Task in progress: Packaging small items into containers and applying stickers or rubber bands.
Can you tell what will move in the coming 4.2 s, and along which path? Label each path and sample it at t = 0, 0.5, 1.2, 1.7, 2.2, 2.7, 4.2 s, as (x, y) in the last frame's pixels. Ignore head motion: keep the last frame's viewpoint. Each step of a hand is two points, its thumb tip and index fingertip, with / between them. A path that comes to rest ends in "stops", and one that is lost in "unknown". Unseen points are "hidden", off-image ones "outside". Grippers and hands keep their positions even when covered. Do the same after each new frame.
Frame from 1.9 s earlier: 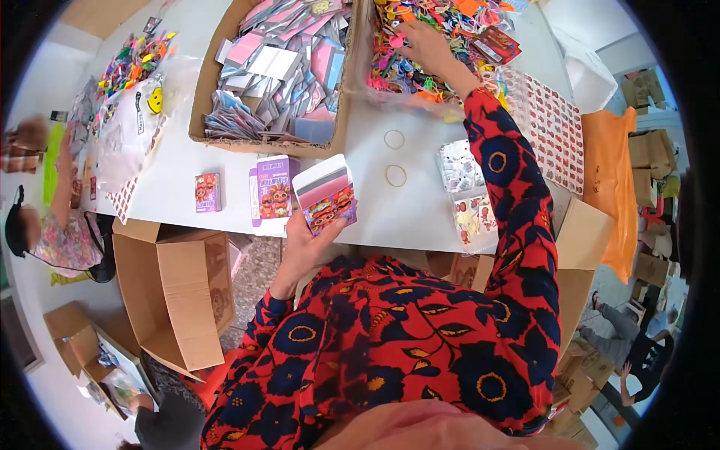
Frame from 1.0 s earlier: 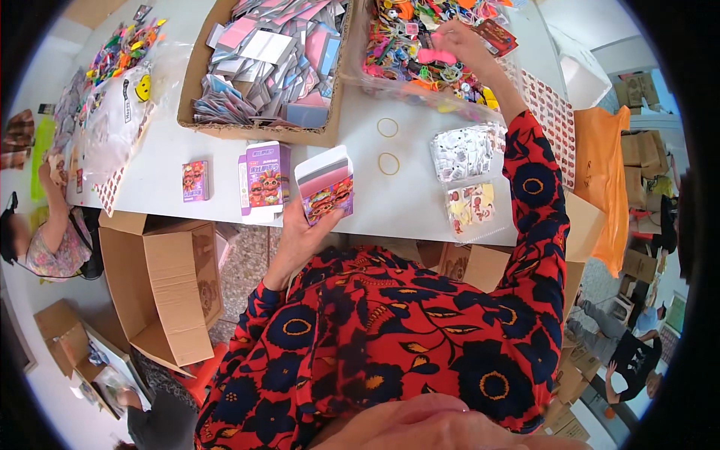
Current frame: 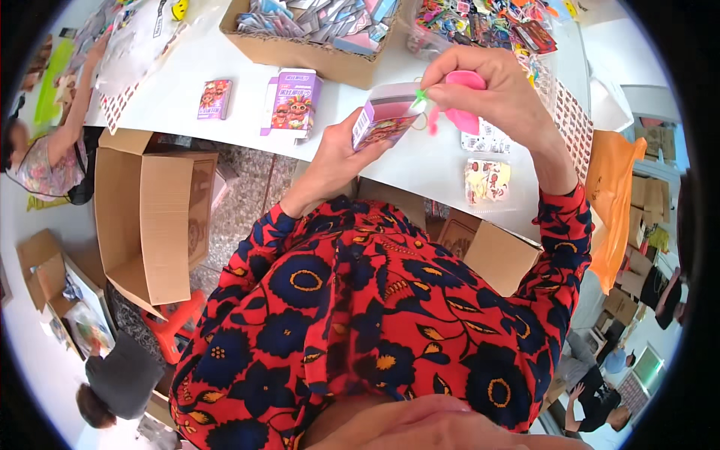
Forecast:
purple cartoon carton: (386, 117) (385, 122) (382, 131) (373, 121) (373, 165) (393, 155) (382, 143)
pink plastic toy: (464, 96) (451, 102) (386, 109) (388, 116) hidden hidden (383, 144)
left hand: (388, 144)/(383, 113) (387, 150)/(380, 116) (388, 161)/(388, 131) (379, 152)/(372, 116) (376, 183)/(378, 153) (394, 176)/(393, 142) (379, 166)/(372, 136)
right hand: (434, 97)/(431, 92) (418, 91)/(402, 75) (409, 109)/(384, 90) (420, 127)/(395, 93) (394, 199)/(386, 170) (428, 181)/(411, 144) (535, 56)/(531, 50)

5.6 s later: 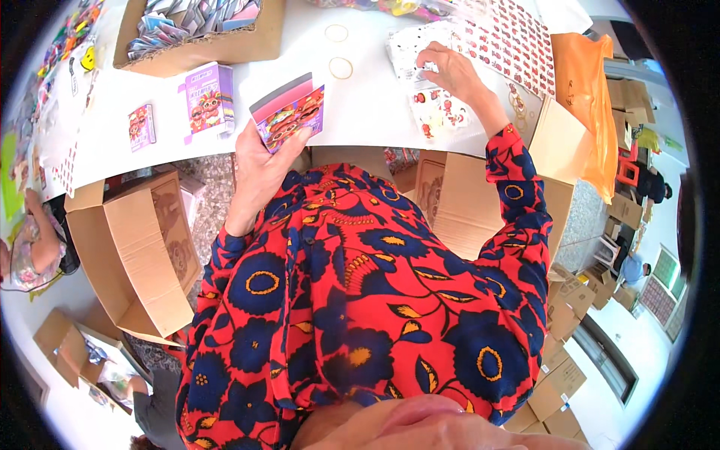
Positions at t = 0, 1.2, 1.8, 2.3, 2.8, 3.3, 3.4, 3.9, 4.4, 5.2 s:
purple cartoon carton: (289, 115) (301, 116) (346, 119) (342, 118) (337, 121) (344, 123) (345, 123) (323, 115) (307, 108) (310, 168)
small red cartoon sticker: hidden hidden hidden hidden (449, 104) (446, 75) (412, 78) hidden hidden hidden
left hand: (304, 130)/(292, 106) (314, 135)/(301, 111) (349, 138)/(341, 114) (347, 139)/(338, 111) (342, 139)/(333, 111) (347, 141)/(341, 112) (349, 142)/(342, 114) (329, 137)/(322, 108) (322, 127)/(309, 94) (298, 168)/(289, 139)
right hand: (425, 72)/(422, 67) (411, 64)/(408, 58) (428, 71)/(427, 65) (414, 69)/(400, 53) (453, 112)/(450, 96) (458, 80)/(456, 72) (434, 77)/(431, 68) (371, 83)/(360, 55) (329, 107)/(328, 62) (332, 156)/(322, 131)

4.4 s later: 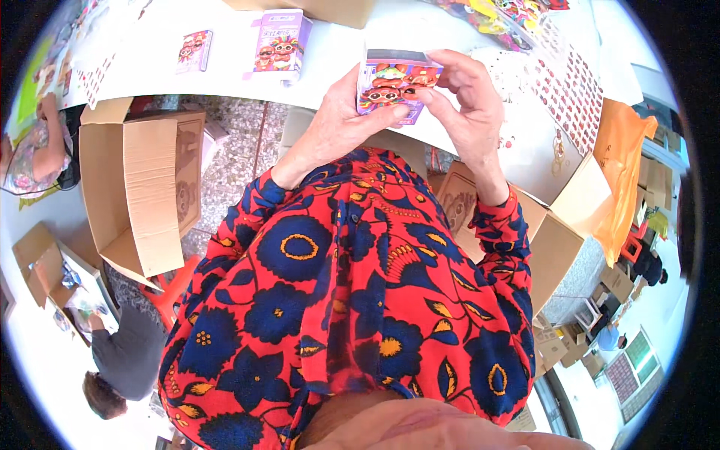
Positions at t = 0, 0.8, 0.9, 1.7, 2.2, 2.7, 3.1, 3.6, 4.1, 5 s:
purple cartoon carton: (396, 85) (372, 145) (370, 148) (370, 174) (369, 169) (367, 178) (365, 180) (216, 59) (195, 44) (188, 50)
left hand: (403, 109)/(396, 74) (360, 140)/(360, 109) (356, 145)/(357, 116) (350, 165)/(357, 152) (358, 145)/(360, 138) (359, 154)/(360, 154) (356, 173)/(367, 156) (212, 66)/(189, 49) (217, 39)/(185, 30) (285, 48)/(226, 25)
right hand: (420, 92)/(436, 52) (396, 140)/(395, 113) (391, 145)/(389, 115) (388, 172)/(379, 156) (386, 149)/(380, 142) (390, 164)/(380, 156) (395, 173)/(384, 158) (358, 99)/(343, 78) (382, 114)/(374, 104) (375, 103)/(366, 96)

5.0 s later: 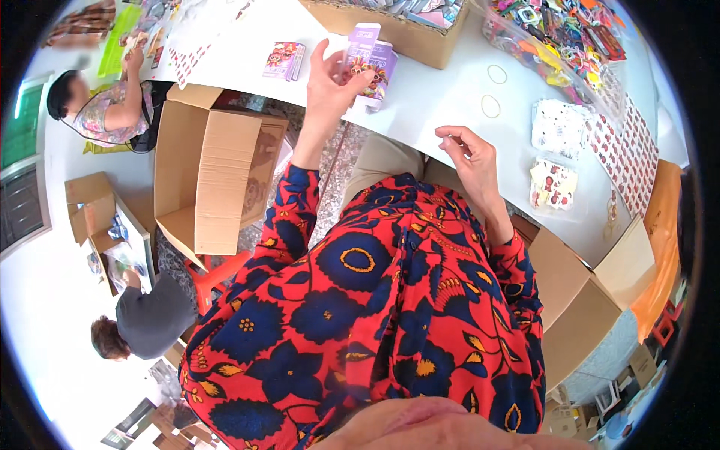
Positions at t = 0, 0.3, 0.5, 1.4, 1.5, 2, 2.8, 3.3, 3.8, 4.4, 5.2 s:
purple cartoon carton: (364, 63) (400, 106) (413, 122) (454, 129) (451, 127) (449, 112) (443, 129) (439, 133) (443, 166) (434, 191) (432, 201)
left hand: (370, 76)/(319, 45) (385, 108)/(402, 68) (391, 123)/(432, 97) (451, 150)/(437, 93) (462, 160)/(436, 86) (458, 143)/(430, 87) (454, 144)/(432, 89) (451, 151)/(427, 107) (440, 163)/(432, 144) (430, 176)/(437, 152) (430, 169)/(431, 168)
right hand: (444, 141)/(438, 133) (464, 112)/(458, 92) (473, 106)/(465, 77) (484, 121)/(491, 122) (474, 125)/(481, 124) (460, 137)/(479, 110) (457, 141)/(466, 123) (457, 146)/(463, 135) (464, 163)/(467, 151) (454, 183)/(448, 158) (454, 183)/(446, 169)

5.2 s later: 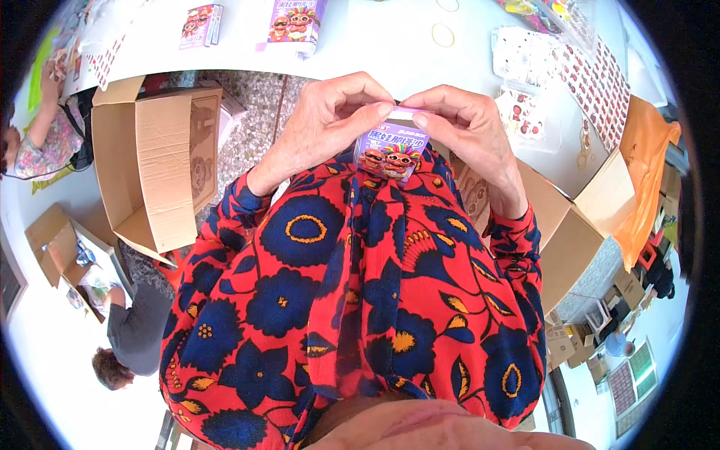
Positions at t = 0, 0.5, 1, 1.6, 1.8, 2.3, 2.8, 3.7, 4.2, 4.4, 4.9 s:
purple cartoon carton: (393, 145) (389, 152) (390, 152) (393, 148) (395, 140) (401, 73) (406, 57) (387, 37) (394, 22) (389, 13) (381, 29)
left hand: (385, 111)/(387, 109) (386, 123)/(387, 119) (377, 134)/(387, 109) (381, 121)/(385, 107) (390, 111)/(395, 99) (399, 98)/(381, 33) (358, 53)/(388, 9) (402, 61)/(402, 27) (415, 50)/(417, 27) (410, 44)/(412, 25) (395, 63)/(400, 36)
right hand: (417, 122)/(404, 107) (414, 134)/(403, 119) (417, 138)/(407, 122) (412, 132)/(397, 109) (414, 115)/(399, 94) (434, 53)/(425, 25) (450, 39)/(434, 15) (410, 44)/(413, 13) (407, 16)/outside (413, 11)/outside outside

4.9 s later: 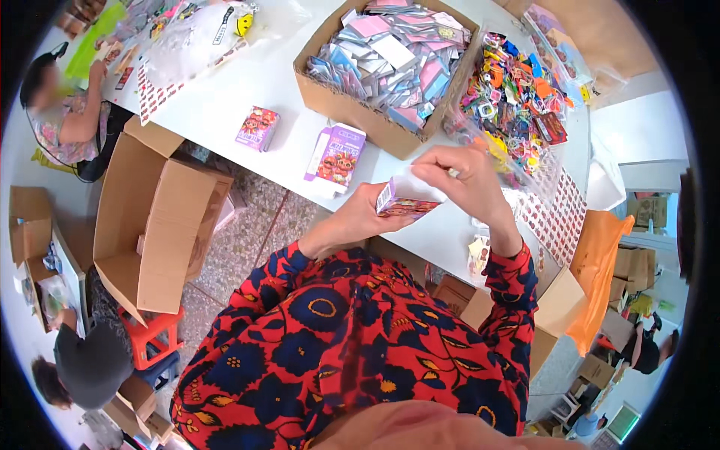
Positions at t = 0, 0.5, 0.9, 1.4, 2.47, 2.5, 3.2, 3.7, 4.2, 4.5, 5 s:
purple cartoon carton: (408, 197) (339, 149) (341, 148) (366, 158) (383, 177) (374, 177) (378, 179) (384, 169) (406, 179) (402, 187) (395, 186)
flat white foil packet: (393, 52) (393, 52) (396, 45) (386, 140) (388, 170) (379, 169) (388, 171) (392, 161) (412, 172) (408, 173) (402, 176)
left hand: (410, 222)/(416, 201) (357, 172)/(360, 152) (354, 170)/(356, 151) (370, 190)/(370, 169) (391, 212)/(396, 184) (386, 209)/(390, 184) (398, 208)/(399, 184) (400, 198)/(401, 174) (411, 208)/(412, 185) (408, 212)/(410, 192) (401, 213)/(404, 190)
right hand: (419, 171)/(419, 169) (399, 73)/(406, 46) (409, 63)/(407, 51) (440, 118)/(404, 106) (449, 148)/(442, 133) (457, 140)/(451, 125) (497, 114)/(494, 104) (498, 111)/(499, 99) (462, 162)/(446, 143) (446, 186)/(417, 171) (482, 99)/(489, 93)

